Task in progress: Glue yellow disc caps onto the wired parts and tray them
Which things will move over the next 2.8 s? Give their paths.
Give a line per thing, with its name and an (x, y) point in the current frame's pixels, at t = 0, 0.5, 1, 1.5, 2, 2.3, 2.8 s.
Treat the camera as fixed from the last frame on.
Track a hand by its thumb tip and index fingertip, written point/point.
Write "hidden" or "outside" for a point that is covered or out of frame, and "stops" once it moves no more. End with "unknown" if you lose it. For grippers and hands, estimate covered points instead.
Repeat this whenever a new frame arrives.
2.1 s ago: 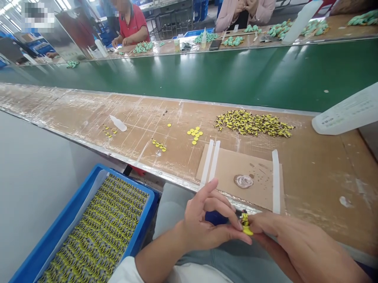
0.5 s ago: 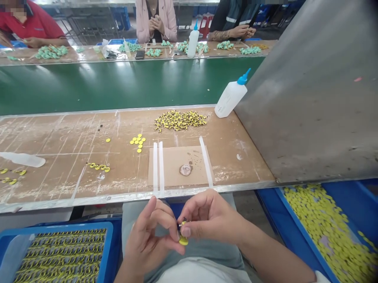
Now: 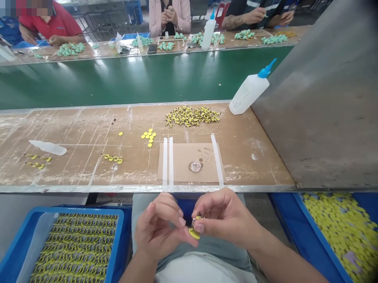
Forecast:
yellow-black figure on yellow disc: (195, 230) (193, 210) (191, 212) (147, 172) (127, 163) stops
left hand: (197, 244)/(150, 206) (190, 222)/(164, 200) (191, 218)/(168, 196) (121, 197)/(110, 188) (86, 157)/(86, 150) (119, 136)/(119, 125) (116, 138)/(112, 121)
right hand: (197, 240)/(195, 221) (196, 214)/(198, 211) (194, 214)/(197, 213) (146, 171)/(151, 170) (126, 164)/(126, 165) (126, 163)/(126, 160) (126, 161)/(126, 161)

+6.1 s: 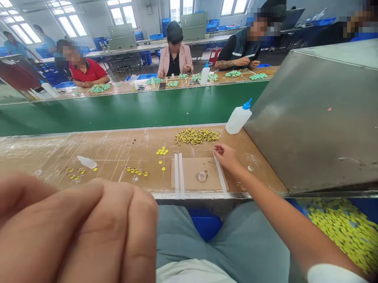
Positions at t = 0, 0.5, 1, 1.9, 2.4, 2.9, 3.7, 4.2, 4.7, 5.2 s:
yellow disc cap: (163, 168) (163, 168) (163, 168) (163, 171) hidden hidden (179, 172) stops
yellow-black wired part: hidden hidden (201, 144) (204, 144) (210, 152) (217, 161) (204, 171) (203, 172) (202, 173) (205, 171)
right hand: (214, 150)/(214, 148) (197, 145)/(199, 142) (201, 147)/(200, 144) (204, 147)/(205, 143) unknown

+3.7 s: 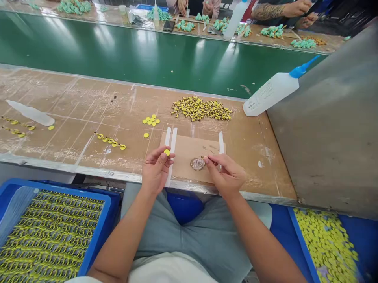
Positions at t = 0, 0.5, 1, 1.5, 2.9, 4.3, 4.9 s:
yellow disc cap: (167, 152) (167, 151) (167, 150) (166, 150) (173, 166) (184, 174) (184, 177)
yellow-black wired part: (203, 157) (201, 159) (200, 159) (204, 157) (215, 166) (189, 175) (188, 176)
left hand: (167, 153)/(164, 147) (167, 152)/(165, 147) (166, 152)/(165, 147) (166, 151)/(164, 146) (169, 167)/(170, 160) (182, 176)/(182, 170) (183, 179)/(182, 172)
right hand: (207, 160)/(208, 158) (204, 160)/(204, 159) (203, 161)/(204, 158) (208, 160)/(208, 155) (219, 165)/(222, 161) (193, 178)/(195, 176) (192, 179)/(193, 177)

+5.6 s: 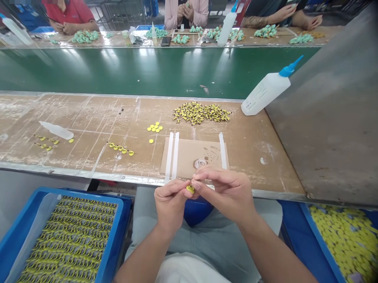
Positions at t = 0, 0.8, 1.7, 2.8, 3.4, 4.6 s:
yellow disc cap: (190, 189) (197, 211) (198, 217) (198, 216) (196, 201) (205, 197)
yellow-black wired part: (192, 184) (197, 203) (198, 209) (199, 208) (201, 196) (208, 186)
left hand: (192, 190)/(189, 186) (204, 228)/(176, 180) (205, 228)/(158, 196) (208, 230)/(163, 189) (197, 208)/(170, 186) (199, 188)/(202, 186)
right hand: (195, 184)/(195, 181) (200, 203)/(200, 196) (198, 210)/(197, 201) (199, 211)/(200, 201) (203, 197)/(205, 193) (202, 192)/(211, 184)

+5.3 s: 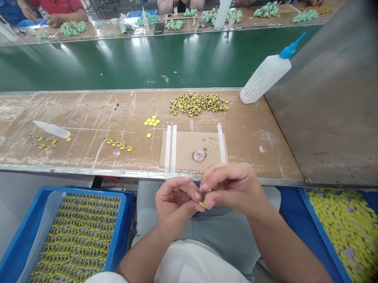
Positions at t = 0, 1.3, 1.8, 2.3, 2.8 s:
yellow disc cap: (203, 205) (199, 211) (199, 200) (184, 201) (169, 203)
yellow-black wired part: (206, 196) (200, 201) (206, 194) (190, 203) (172, 200)
left hand: (204, 207)/(189, 182) (196, 213)/(170, 174) (199, 205)/(172, 168) (190, 208)/(187, 194) (176, 209)/(168, 199)
right hand: (204, 206)/(207, 192) (201, 209)/(197, 194) (203, 203)/(205, 191) (194, 214)/(193, 207) (174, 197)/(175, 191)

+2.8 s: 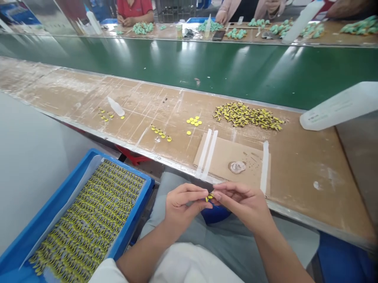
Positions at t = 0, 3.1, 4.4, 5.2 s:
yellow disc cap: (207, 198) (106, 229) hidden hidden
yellow-black wired part: (211, 197) (107, 227) hidden hidden
left hand: (211, 207)/(209, 195) (106, 239)/(102, 226) (35, 282)/outside unknown
right hand: (216, 195)/(214, 190) (101, 230)/(116, 214) unknown

